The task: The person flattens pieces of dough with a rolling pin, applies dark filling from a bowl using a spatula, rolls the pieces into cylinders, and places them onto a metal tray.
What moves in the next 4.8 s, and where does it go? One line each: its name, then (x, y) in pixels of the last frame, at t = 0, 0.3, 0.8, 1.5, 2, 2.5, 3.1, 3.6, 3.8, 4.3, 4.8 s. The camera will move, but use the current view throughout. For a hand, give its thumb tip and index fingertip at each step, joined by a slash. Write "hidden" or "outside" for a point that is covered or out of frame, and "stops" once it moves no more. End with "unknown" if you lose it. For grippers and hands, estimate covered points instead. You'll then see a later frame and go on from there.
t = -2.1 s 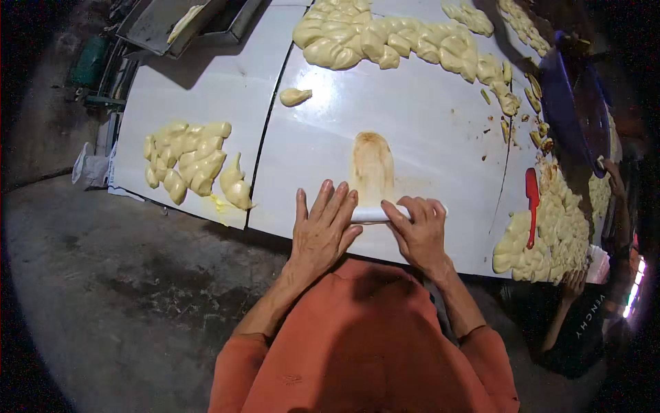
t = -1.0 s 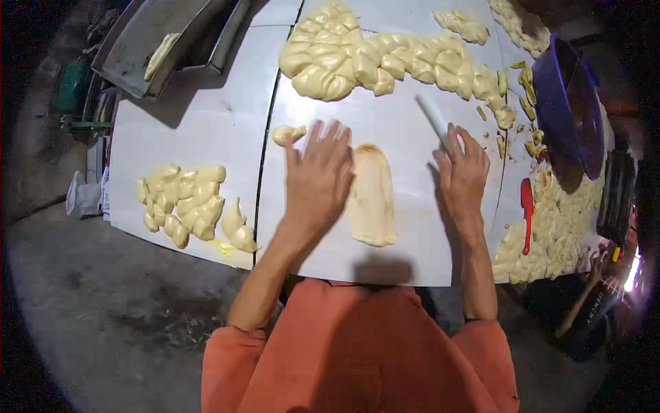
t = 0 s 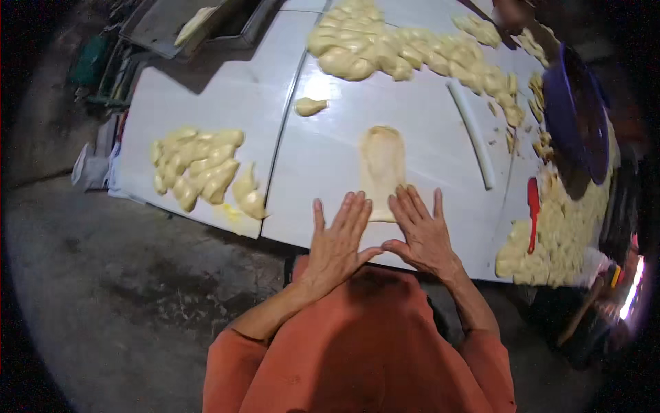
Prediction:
white rolling pin: (472, 132) (472, 132) (472, 132) (472, 132) (472, 132) (472, 132) (472, 126) (469, 136) (458, 198) (455, 155) (461, 185)
pale yellow dough piece: hidden (227, 138) (231, 136) (291, 128) (440, 188) (449, 191) (456, 194) (454, 195) (456, 196) (456, 186) (461, 191)
left hand: (380, 249)/(368, 201) (363, 244)/(350, 197) (239, 155)/(206, 133) (248, 151)/(246, 136) (239, 151)/(222, 129) (444, 238)/(453, 204) (449, 229)/(448, 188) (435, 222)/(436, 183) (435, 214)/(434, 178) (448, 116)/(435, 82) (458, 171)/(457, 127)
right hand: (381, 247)/(393, 198) (364, 203)/(369, 174) (230, 139)/(237, 123) (288, 137)/(287, 127) (441, 191)/(435, 182) (445, 224)/(451, 190) (478, 168)/(486, 153) (478, 159)/(482, 141) (468, 205)/(471, 182) (462, 123)/(472, 96) (466, 198)/(470, 169)

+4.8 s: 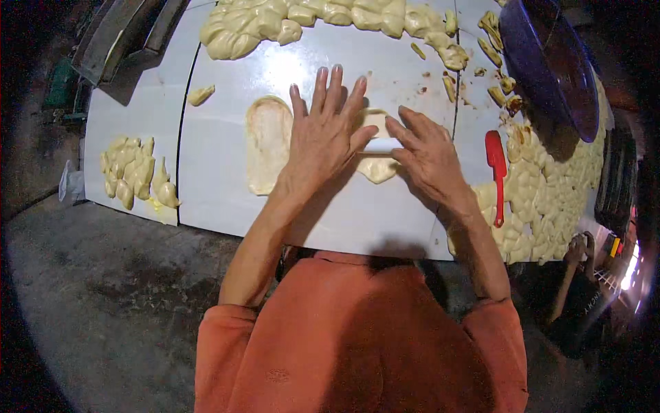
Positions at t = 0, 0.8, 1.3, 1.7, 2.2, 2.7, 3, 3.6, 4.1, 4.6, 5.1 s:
white rolling pin: (376, 146) (377, 136) (415, 73) (432, 87) stops
red spatula: (498, 173) (498, 173) (498, 173) (498, 173) (498, 173) (499, 157) (538, 132) (547, 105) (551, 85) (545, 82) (556, 88)
left hand: (376, 130)/(362, 78) (366, 122)/(345, 84) (350, 85)/(333, 48) (384, 148)/(359, 100) (390, 226)/(369, 175) (370, 222)/(349, 173) (289, 133)/(258, 97) (262, 178)/(225, 156) (261, 186)/(225, 169) (255, 185)/(222, 169) (254, 182)/(220, 167)
right hand: (391, 161)/(395, 126) (393, 122)/(398, 93) (419, 105)/(428, 79) (370, 155)/(380, 101) (379, 226)/(388, 170) (499, 172)/(506, 164) (539, 145)/(539, 137) (543, 83)/(542, 76) (550, 82)/(546, 86) (549, 85)/(546, 94) (561, 88)/(555, 94)

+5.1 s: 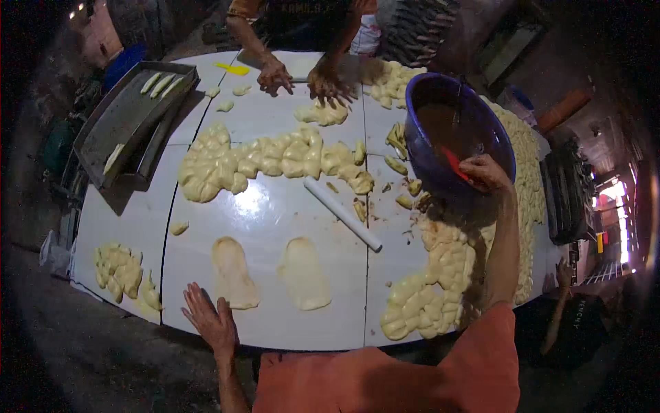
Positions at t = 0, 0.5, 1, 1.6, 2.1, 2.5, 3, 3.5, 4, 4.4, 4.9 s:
red spatula: (458, 168) (355, 269) (325, 284) (342, 279) (365, 263) (461, 159) (455, 169) (450, 170) (267, 281) (259, 285) (267, 286)
left hand: (221, 299)/(195, 284) (229, 296)/(197, 281) (231, 295)/(201, 280) (231, 296)/(202, 280) (225, 298)/(198, 282) (219, 302)/(192, 287) (220, 303)/(193, 289) (226, 300)/(198, 285) (247, 303)/(218, 281) (275, 317)/(251, 281) (265, 320)/(246, 285)
right hand: (460, 167)/(459, 173) (364, 273)/(365, 262) (346, 290)/(342, 281) (353, 290)/(354, 280) (374, 265)/(372, 259) (463, 160)/(467, 158) (456, 167)/(458, 174) (449, 170)/(448, 174) (283, 285)/(281, 275) (269, 293)/(275, 286) (278, 296)/(284, 285)

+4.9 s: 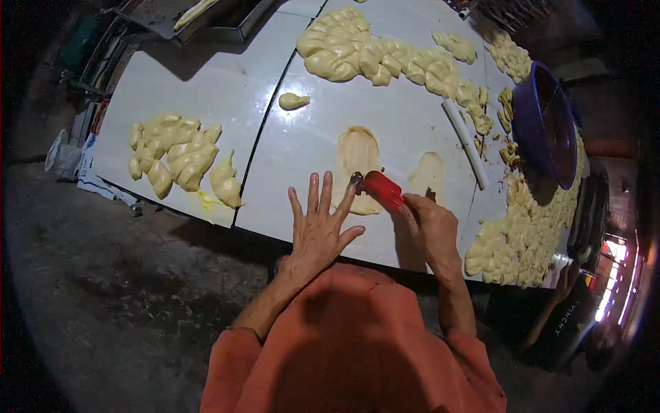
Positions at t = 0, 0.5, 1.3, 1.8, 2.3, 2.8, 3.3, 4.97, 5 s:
red spatula: (391, 193) (391, 187) (550, 170) (500, 187) stops
banana slice: hidden hidden hidden hidden hidden (487, 151) (470, 152) (423, 207) (423, 207)
left hand: (361, 231)/(354, 188) (354, 234)/(355, 202) (332, 227)/(336, 210) (329, 231)/(334, 213) (322, 237)/(324, 218) (321, 231)/(323, 213) (327, 226)/(327, 205) (411, 227)/(412, 220) (412, 226)/(413, 219)
right hand: (403, 206)/(406, 196) (406, 195)/(404, 191) (558, 182)/(559, 180) (508, 190)/(515, 191) (499, 111)/(499, 112) (490, 151)/(495, 147) (474, 155)/(473, 153) (433, 225)/(431, 213) (432, 226)/(430, 215)

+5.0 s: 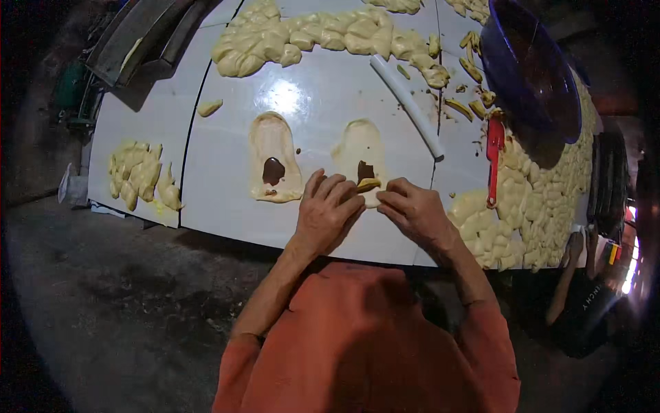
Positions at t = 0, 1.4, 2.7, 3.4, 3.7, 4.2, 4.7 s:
pale yellow dough piece: (361, 162) (363, 153) (361, 143) (359, 146) (360, 140) (359, 132) (359, 123)
left hand: (359, 209)/(357, 200) (354, 183)/(356, 170) (340, 160)/(343, 150) (350, 171)/(343, 121) (341, 156)/(344, 143) (342, 147)/(348, 133) (339, 130)/(343, 114)
right hand: (383, 206)/(380, 194) (377, 179)/(377, 168) (378, 165)/(375, 147) (373, 170)/(377, 124) (383, 155)/(384, 142) (374, 155)/(372, 134) (373, 138)/(370, 115)

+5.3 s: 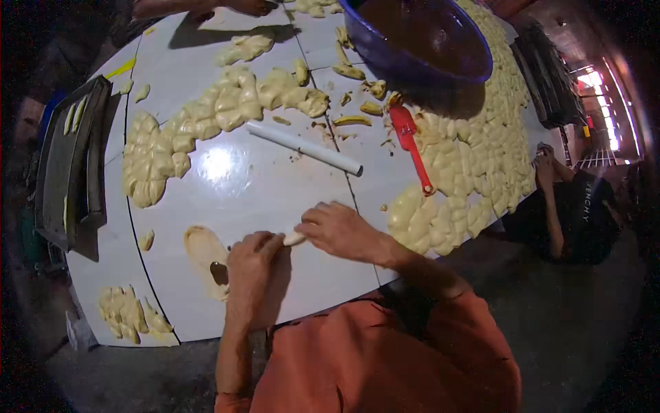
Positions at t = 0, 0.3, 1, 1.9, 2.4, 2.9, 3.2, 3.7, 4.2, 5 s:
banana slice: hidden hidden hidden (383, 76) (252, 251) (229, 275) (228, 275) hidden hidden hidden
left hand: (278, 250)/(281, 233) (274, 257)/(266, 235) (258, 270)/(249, 251) (241, 280)/(230, 265) (232, 299)/(220, 292) (236, 299)/(229, 292) (233, 296)/(226, 289) (222, 285)/(213, 270) (216, 274)/(210, 265) (218, 282)/(209, 265)
right hand: (306, 239)/(296, 227) (366, 174)/(372, 155) (395, 117)/(397, 111) (378, 83)/(380, 79) (256, 254)/(255, 239) (248, 287)/(242, 275) (252, 279)/(250, 273) (241, 270)/(229, 257) (227, 259)/(230, 251) (236, 266)/(226, 256)

